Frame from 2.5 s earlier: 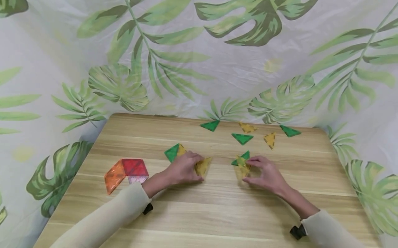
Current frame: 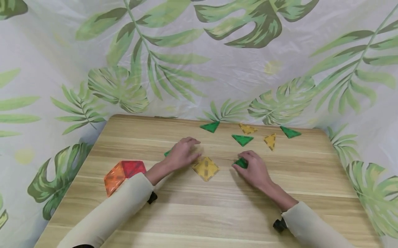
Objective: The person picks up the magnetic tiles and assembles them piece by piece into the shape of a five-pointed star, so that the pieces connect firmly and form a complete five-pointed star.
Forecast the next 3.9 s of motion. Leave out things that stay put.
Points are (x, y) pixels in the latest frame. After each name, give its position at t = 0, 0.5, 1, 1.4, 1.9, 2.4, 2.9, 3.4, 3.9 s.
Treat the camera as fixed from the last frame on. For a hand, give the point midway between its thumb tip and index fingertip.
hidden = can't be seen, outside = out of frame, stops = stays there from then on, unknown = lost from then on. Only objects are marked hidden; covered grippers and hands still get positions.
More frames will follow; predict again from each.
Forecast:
green triangle tile: (211, 127) (211, 127) (211, 127) (213, 127) (209, 134) (204, 140) stops
green triangle tile: (289, 132) (289, 132) (287, 133) (287, 133) (291, 142) (296, 155) stops
left hand: (194, 148) (196, 131) (204, 129) (207, 129) (205, 134) (201, 142) (200, 137) stops
right hand: (228, 160) (265, 145) (280, 137) (278, 136) (280, 142) (281, 155) (284, 151) stops

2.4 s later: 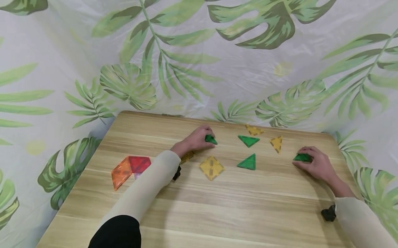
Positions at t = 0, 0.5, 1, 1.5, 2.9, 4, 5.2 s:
green triangle tile: (303, 158) (303, 156) (302, 156) (303, 156) (298, 153) (238, 142) (219, 144)
right hand: (287, 157) (290, 153) (290, 152) (289, 153) (285, 151) (225, 143) (210, 143)

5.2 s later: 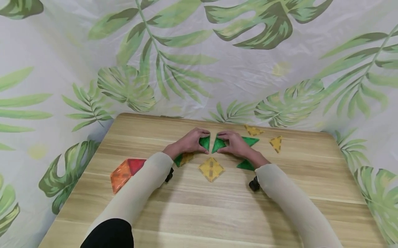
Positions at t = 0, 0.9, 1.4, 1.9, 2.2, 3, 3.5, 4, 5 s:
green triangle tile: (246, 165) (246, 165) (246, 165) (251, 163) (250, 164) (253, 168) (251, 173) (251, 175) (252, 177)
yellow triangle tile: (276, 143) (276, 143) (276, 143) (276, 144) (277, 145) (283, 154) (283, 157) (284, 159) (284, 161)
left hand: (202, 143) (211, 146) (233, 160) (243, 171) (241, 172) stops
right hand: (209, 144) (225, 141) (261, 139) (269, 143) (271, 146) (279, 160) (279, 162) (279, 160) (277, 165)

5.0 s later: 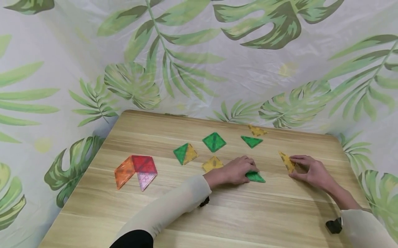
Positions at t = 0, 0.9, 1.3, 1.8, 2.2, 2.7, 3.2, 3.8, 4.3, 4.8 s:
green triangle tile: (255, 177) (252, 173) (249, 170) (246, 168) (246, 168) (243, 166) (239, 164) stops
yellow triangle tile: (288, 162) (285, 164) (278, 167) (266, 168) (259, 167) (252, 166) (249, 165) stops
yellow triangle tile: (257, 131) (257, 131) (257, 131) (257, 131) (257, 131) (257, 131) (257, 131) (255, 130) (269, 143) (278, 149)
left hand: (246, 175) (243, 170) (242, 167) (239, 165) (239, 165) (235, 162) (237, 156) (246, 148) (241, 147) (239, 144)
right hand: (280, 166) (277, 169) (270, 172) (258, 173) (251, 173) (244, 171) (249, 155) (252, 135) (261, 144) (268, 151)

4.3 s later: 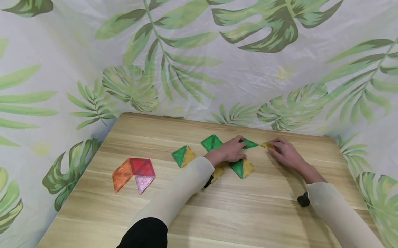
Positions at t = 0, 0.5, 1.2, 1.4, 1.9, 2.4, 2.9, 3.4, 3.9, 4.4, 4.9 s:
yellow triangle tile: (267, 145) (276, 151) (276, 151) (275, 150) (269, 148) (262, 147) (259, 146) (255, 146) stops
left hand: (240, 149) (237, 146) (237, 144) (236, 143) (235, 143) (236, 144) (236, 144) (237, 144) (236, 141) (216, 139) (176, 142)
right hand: (260, 146) (266, 153) (264, 150) (262, 150) (258, 150) (252, 148) (247, 148) (245, 147) (245, 146) (224, 147) (190, 156)

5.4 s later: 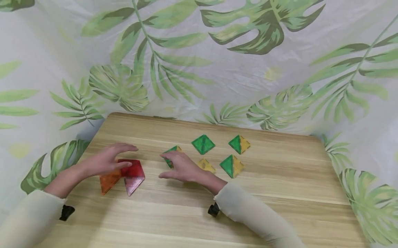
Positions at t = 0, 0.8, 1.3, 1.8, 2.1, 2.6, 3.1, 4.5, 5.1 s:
red, orange and pink tile assembly: (124, 173) (124, 173) (137, 184) (171, 198) (193, 201) (208, 201) (208, 201) (212, 201) (212, 201)
left hand: (129, 157) (115, 174) (126, 184) (160, 196) (181, 200) (194, 202) (198, 205) (206, 199) (207, 200)
right hand: (153, 164) (130, 173) (142, 185) (175, 199) (197, 202) (210, 201) (207, 201) (222, 203) (223, 202)

